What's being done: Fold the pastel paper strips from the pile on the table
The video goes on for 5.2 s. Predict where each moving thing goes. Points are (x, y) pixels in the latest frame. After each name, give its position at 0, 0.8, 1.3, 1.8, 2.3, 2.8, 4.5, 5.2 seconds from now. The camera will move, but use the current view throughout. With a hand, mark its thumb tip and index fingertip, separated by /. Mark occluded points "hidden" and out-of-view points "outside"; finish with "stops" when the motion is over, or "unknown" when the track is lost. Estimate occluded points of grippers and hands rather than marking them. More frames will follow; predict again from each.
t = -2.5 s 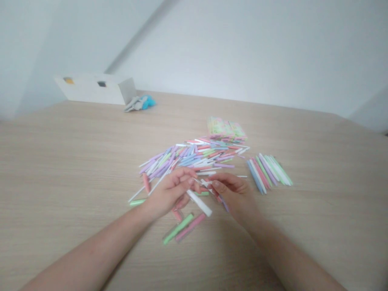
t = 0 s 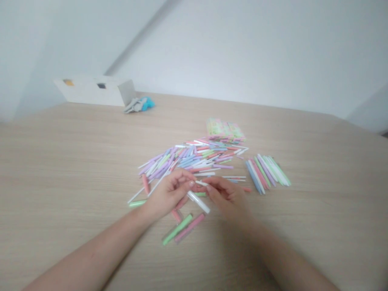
thick white paper tube: (199, 202) (199, 202) (190, 178) (192, 177) (195, 179) (197, 180) (191, 169) (190, 167)
left hand: (196, 185)/(195, 182) (196, 183)/(198, 175) (181, 167)/(182, 170) (192, 179)/(193, 174) (191, 182)/(194, 174) (193, 183)/(198, 177) (190, 176)/(192, 176) (188, 174)/(191, 174)
right hand: (207, 187)/(201, 183) (205, 188)/(201, 187) (211, 186)/(209, 188) (211, 183)/(210, 187) (213, 183)/(210, 186) (214, 184)/(204, 181) (214, 157)/(210, 158) (213, 157)/(212, 158)

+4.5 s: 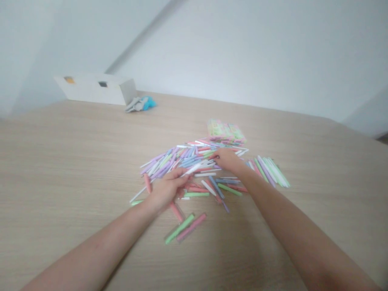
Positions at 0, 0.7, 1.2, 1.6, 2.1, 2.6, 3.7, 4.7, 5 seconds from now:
thick white paper tube: (193, 169) (192, 167) (194, 170) (194, 173) (196, 176) (196, 180) (204, 180) hidden hidden
thin white paper stick: hidden (219, 158) (219, 177) (219, 187) (225, 188) (225, 191) (220, 172) (206, 181) (190, 166)
right hand: (215, 158)/(210, 158) (214, 158)/(213, 158) (218, 176)/(213, 166) (216, 186)/(210, 178) (221, 185)/(217, 179) (222, 189)/(218, 185) (218, 173)/(213, 176) (205, 180)/(207, 194) (217, 168)/(211, 171)

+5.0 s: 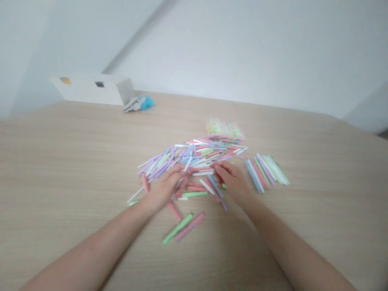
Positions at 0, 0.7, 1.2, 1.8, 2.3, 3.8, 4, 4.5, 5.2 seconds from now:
thin white paper stick: (187, 165) (176, 155) (180, 158) (181, 160) (185, 163) (200, 171) (200, 171) hidden hidden
thin white paper stick: hidden hidden hidden (209, 157) (222, 181) (219, 191) (219, 190) (211, 188) (209, 177)
left hand: (186, 173)/(191, 175) (176, 165)/(180, 165) (180, 167)/(183, 169) (181, 168)/(185, 169) (185, 171)/(188, 173) (189, 178)/(193, 181) (188, 178)/(193, 181) (196, 187)/(201, 193) (199, 194)/(204, 200)
right hand: (215, 167)/(209, 169) (198, 170)/(196, 171) (200, 170)/(198, 170) (205, 157)/(203, 158) (207, 155)/(209, 158) (209, 163)/(213, 168) (210, 162)/(213, 165) (217, 155)/(218, 159) (218, 154)/(212, 156)

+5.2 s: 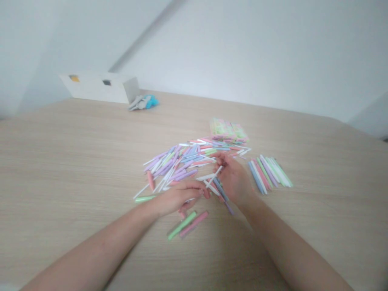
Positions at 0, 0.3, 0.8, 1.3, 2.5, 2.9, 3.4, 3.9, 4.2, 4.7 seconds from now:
thin white paper stick: (214, 176) (214, 176) (214, 177) (226, 170) (209, 179) (206, 182) (195, 168) (189, 166) (196, 170) (205, 175)
medium white paper tube: (212, 188) (212, 188) (212, 188) (212, 188) (212, 188) (212, 188) (212, 188) (210, 186) (211, 186) (233, 169)
left hand: (204, 193)/(209, 199) (202, 190)/(207, 197) (201, 191)/(205, 196) (201, 186)/(206, 191) (202, 186)/(209, 188) (204, 187)/(207, 194) (195, 172)/(197, 181) (191, 167)/(193, 175) (197, 174)/(194, 184) (201, 181)/(199, 191)
right hand: (223, 155)/(218, 156) (222, 159)/(216, 164) (224, 168)/(219, 169) (237, 163)/(233, 165) (220, 175)/(214, 172) (214, 176)/(211, 179) (222, 171)/(219, 173) (213, 187)/(212, 188) (214, 188)/(212, 186) (232, 169)/(230, 167)

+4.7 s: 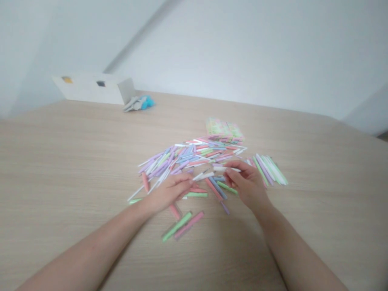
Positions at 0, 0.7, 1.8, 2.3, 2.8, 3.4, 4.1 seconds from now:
thin white paper stick: (199, 175) (202, 183) (194, 189) (199, 185) (191, 170) (197, 176) hidden
medium white paper tube: (227, 169) (222, 175) (209, 186) (213, 181) (217, 172) (206, 181) (207, 180)
left hand: (196, 182)/(194, 192) (196, 188)/(200, 194) (195, 193)/(201, 195) (195, 191)/(199, 194) (190, 176)/(189, 184) (195, 182)/(194, 191) (195, 188)/(204, 185)
right hand: (226, 169)/(224, 167) (219, 177)/(218, 174) (208, 189)/(207, 186) (210, 182)/(210, 180) (219, 172)/(216, 170) (211, 180)/(208, 170) (225, 167)/(223, 170)

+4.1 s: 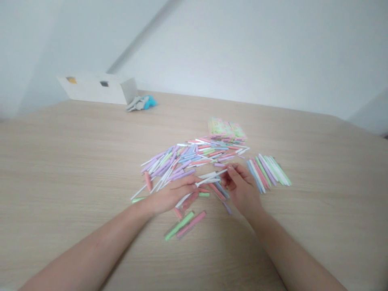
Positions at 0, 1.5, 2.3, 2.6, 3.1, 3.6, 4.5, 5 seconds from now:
thick white paper tube: (182, 200) (201, 177) (211, 180) (220, 173) (220, 205) (217, 207) (218, 198) (218, 176)
medium white paper tube: (210, 179) hidden (197, 184) (201, 181) (203, 183) (203, 184) (204, 181) (201, 180)
left hand: (198, 187)/(207, 184) (195, 176)/(195, 174) (195, 184)/(202, 180) (197, 185)/(202, 181) (200, 185)/(203, 182) (200, 188)/(207, 180) (199, 184)/(207, 181) (199, 182)/(205, 179)
right hand: (228, 167)/(226, 170) (212, 181)/(215, 186) (223, 170)/(220, 168) (233, 165)/(228, 165) (212, 177)/(212, 186) (208, 183)/(206, 185) (216, 173)/(214, 180) (228, 168)/(228, 169)

